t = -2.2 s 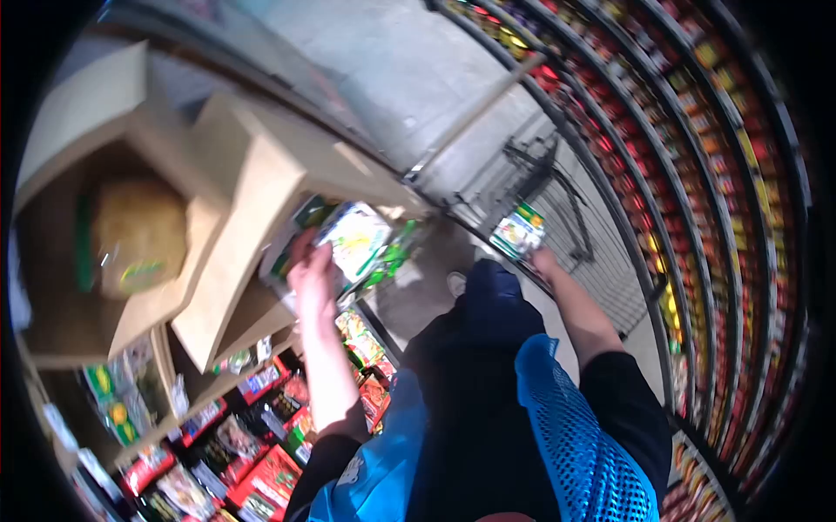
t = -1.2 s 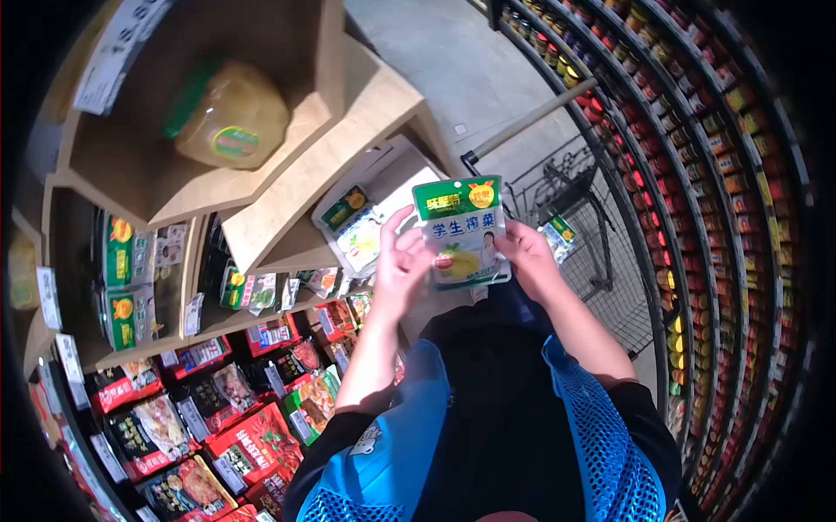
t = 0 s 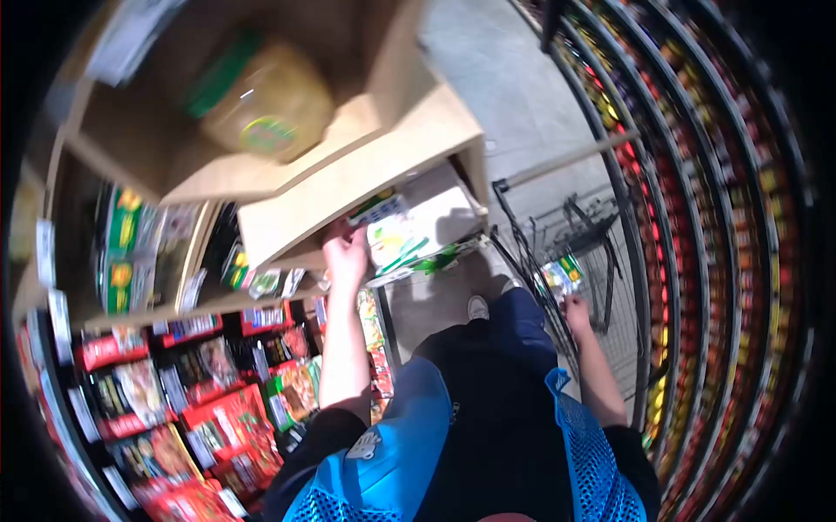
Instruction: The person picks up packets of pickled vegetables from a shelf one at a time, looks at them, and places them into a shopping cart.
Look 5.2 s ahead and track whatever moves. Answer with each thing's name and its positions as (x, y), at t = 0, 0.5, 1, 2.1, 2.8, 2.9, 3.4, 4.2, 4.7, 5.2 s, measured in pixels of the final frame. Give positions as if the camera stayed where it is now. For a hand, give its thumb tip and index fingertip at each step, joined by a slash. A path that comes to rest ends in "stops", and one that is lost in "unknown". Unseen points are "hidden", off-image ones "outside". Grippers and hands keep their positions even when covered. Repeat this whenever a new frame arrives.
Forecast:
green and clear pickled vegetable packet: (391, 231) (439, 279) (565, 266) (561, 280) (567, 275) stops
green and clear pickled vegetable packet: hidden (375, 224) (375, 224) (373, 217) (396, 221) (385, 211) (491, 291) (595, 289) (563, 279) (562, 280)
left hand: (364, 225)/(353, 212) (402, 270)/(384, 252) (386, 252)/(387, 230) (398, 237)/(376, 209) (383, 223)/(360, 199) (368, 227)/(342, 209) (447, 279)/(456, 261) (451, 262)/(452, 257) (469, 281)/(476, 276) (472, 274)/(478, 270)
right hand: (566, 294)/(561, 298) (516, 277)/(502, 268) (586, 277)/(582, 266) (568, 303)/(564, 307) (556, 276)/(554, 283) (552, 274)/(552, 277) (528, 309)/(515, 296) (595, 295)/(595, 294) (564, 307)/(564, 310) (576, 302)/(575, 305)

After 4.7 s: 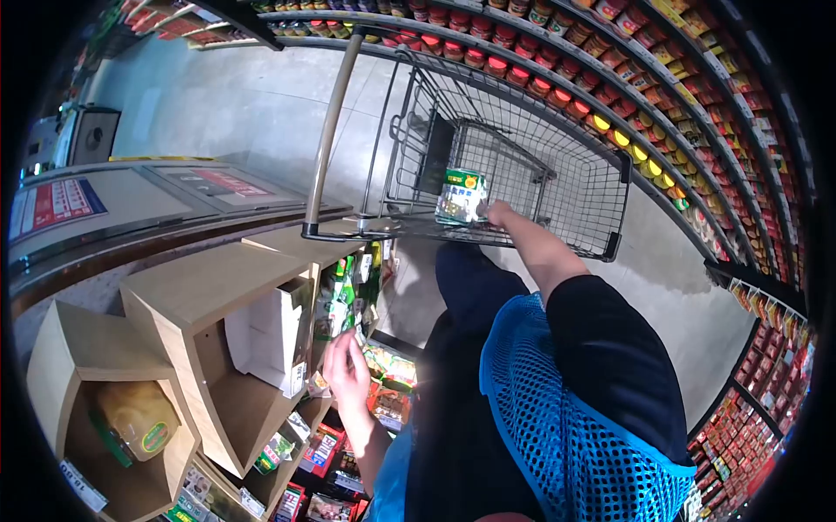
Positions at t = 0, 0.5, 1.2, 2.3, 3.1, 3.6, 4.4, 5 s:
green and clear pickled vegetable packet: (453, 207) (453, 207) (453, 207) (453, 207) (453, 207) (453, 207) (452, 200) (318, 411)
green and clear pickled vegetable packet: (461, 197) (462, 197) (458, 189) (288, 367) (259, 362) (259, 351) (267, 355) (267, 355)
left hand: (351, 343)/(350, 333) (350, 330)/(351, 322) (354, 330)/(354, 320) (284, 390)/(253, 386) (278, 362)/(284, 370) (272, 353)/(277, 353) (273, 353)/(268, 348) (343, 367)/(299, 346)
right hand: (487, 215)/(491, 216) (492, 199)/(496, 200) (464, 190)/(468, 187) (386, 344)/(382, 328) (405, 327)/(405, 315) (476, 192)/(484, 192) (470, 193)/(474, 191) (381, 340)/(376, 333)

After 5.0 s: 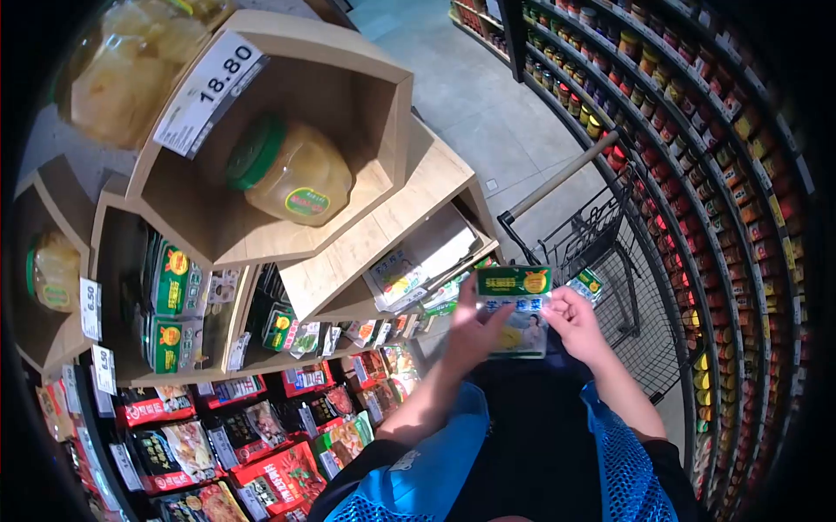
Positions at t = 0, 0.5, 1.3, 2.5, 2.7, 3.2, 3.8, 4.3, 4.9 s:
green and clear pickled vegetable packet: hidden hidden hidden hidden (588, 290) (588, 290) (588, 290) (586, 289) (616, 273)
green and clear pickled vegetable packet: (585, 287) (585, 287) (584, 289) (613, 258) (564, 276) (383, 261) (394, 253) (395, 263) (395, 263)
green and clear pickled vegetable packet: (512, 311) (409, 271) (403, 255) (397, 261) (397, 261) hidden hidden hidden hidden
left hand: (513, 308)/(489, 271) (398, 256)/(374, 240) (422, 257)/(407, 257) (524, 281)/(527, 256) (559, 291)/(527, 233) (391, 273)/(386, 248) (409, 261)/(394, 277) (418, 259)/(405, 271) (413, 261)/(407, 257)
right hand: (544, 313)/(546, 306) (523, 329)/(523, 327) (596, 302)/(596, 306) (627, 273)/(619, 265) (583, 286)/(573, 278) (548, 317)/(542, 311) (602, 291)/(601, 294) (584, 293)/(586, 300) (615, 281)/(616, 285)

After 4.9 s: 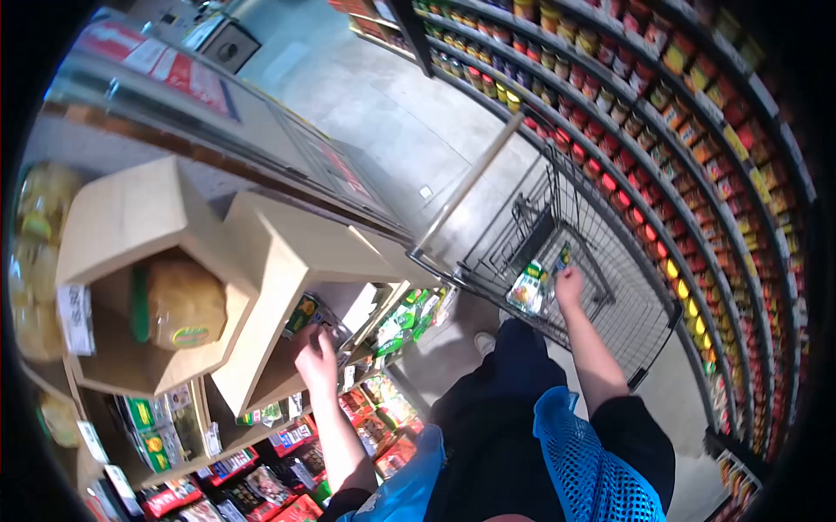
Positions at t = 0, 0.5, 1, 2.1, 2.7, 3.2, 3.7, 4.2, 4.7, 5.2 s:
green and clear pickled vegetable packet: (559, 265) (403, 358) hidden hidden hidden hidden hidden hidden hidden hidden
green and clear pickled vegetable packet: (528, 288) (528, 288) (528, 288) (529, 286) (557, 274) (430, 346) (326, 335) (318, 324) stops
left hand: (322, 332)/(317, 328) (406, 361)/(379, 331) (328, 351)/(328, 341) (318, 337)/(316, 333) (316, 329)/(310, 327) (399, 354)/(363, 321) (302, 337)/(291, 323) (323, 330)/(320, 328) (317, 327)/(307, 313) (320, 327)/(309, 313)
right hand: (562, 272)/(563, 276) (438, 342)/(439, 334) (434, 369)/(432, 369) (535, 296)/(542, 297) (562, 279)/(564, 281) (461, 357)/(466, 352) (427, 375)/(428, 372) (516, 296)/(513, 301) (542, 301)/(547, 305) (534, 290)/(539, 293)

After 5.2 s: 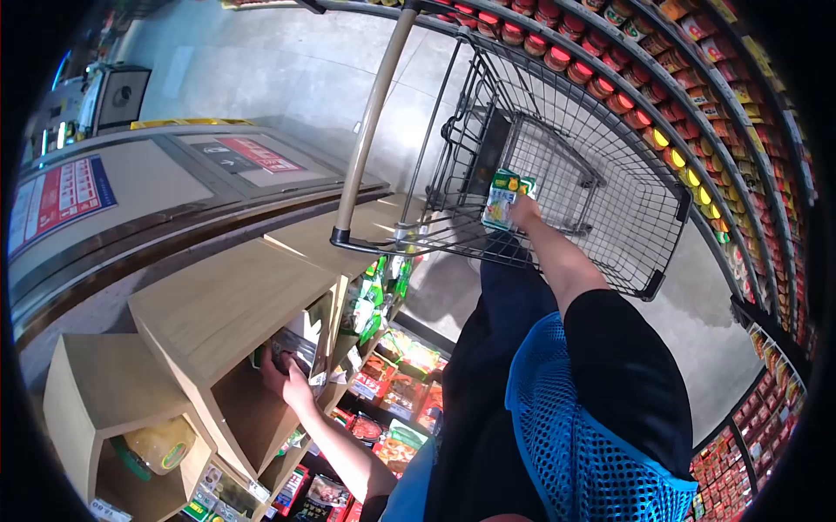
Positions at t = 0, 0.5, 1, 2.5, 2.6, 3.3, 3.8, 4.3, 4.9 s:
green and clear pickled vegetable packet: (508, 200) (506, 233) (300, 367) (286, 361) (286, 361) (286, 361) (286, 361) hidden hidden
green and clear pickled vegetable packet: hidden hidden (463, 354) (509, 200) (509, 200) (518, 191) (342, 388) (294, 355) (280, 348)
left hand: (284, 356)/(269, 347) (348, 389)/(318, 385) (295, 399)/(269, 395) (401, 359)/(403, 347) (401, 357)/(402, 345) (380, 374)/(376, 365) (325, 399)/(275, 399) (279, 365)/(253, 359) (282, 365)/(273, 364)
right hand: (509, 205)/(516, 206) (525, 270)/(542, 274) (421, 386)/(423, 379) (507, 209)/(512, 213) (502, 208)/(508, 209) (539, 208)/(542, 208) (394, 393)/(388, 377) (419, 400)/(417, 392) (535, 204)/(537, 203)

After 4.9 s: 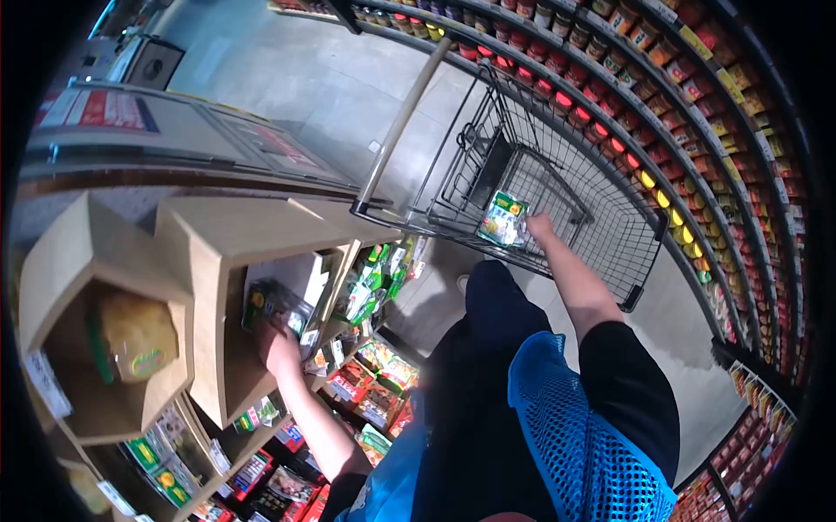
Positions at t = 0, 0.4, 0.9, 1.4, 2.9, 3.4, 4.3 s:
green and clear pickled vegetable packet: (504, 219) (503, 218) (505, 218) (512, 190) (278, 322) stops
green and clear pickled vegetable packet: hidden hidden hidden hidden (503, 218) (504, 221) (412, 256)
left hand: (278, 319)/(268, 320) (277, 318)/(261, 313) (275, 320)/(258, 314) (309, 315)/(293, 300) (310, 268)/(314, 266) (311, 264)/(312, 270) (329, 309)/(312, 285)
right hand: (527, 220)/(529, 221) (494, 229)/(500, 231) (499, 226)/(499, 218) (525, 187)/(524, 192) (516, 221)/(524, 225) (507, 220)/(509, 230) (447, 269)/(438, 266)

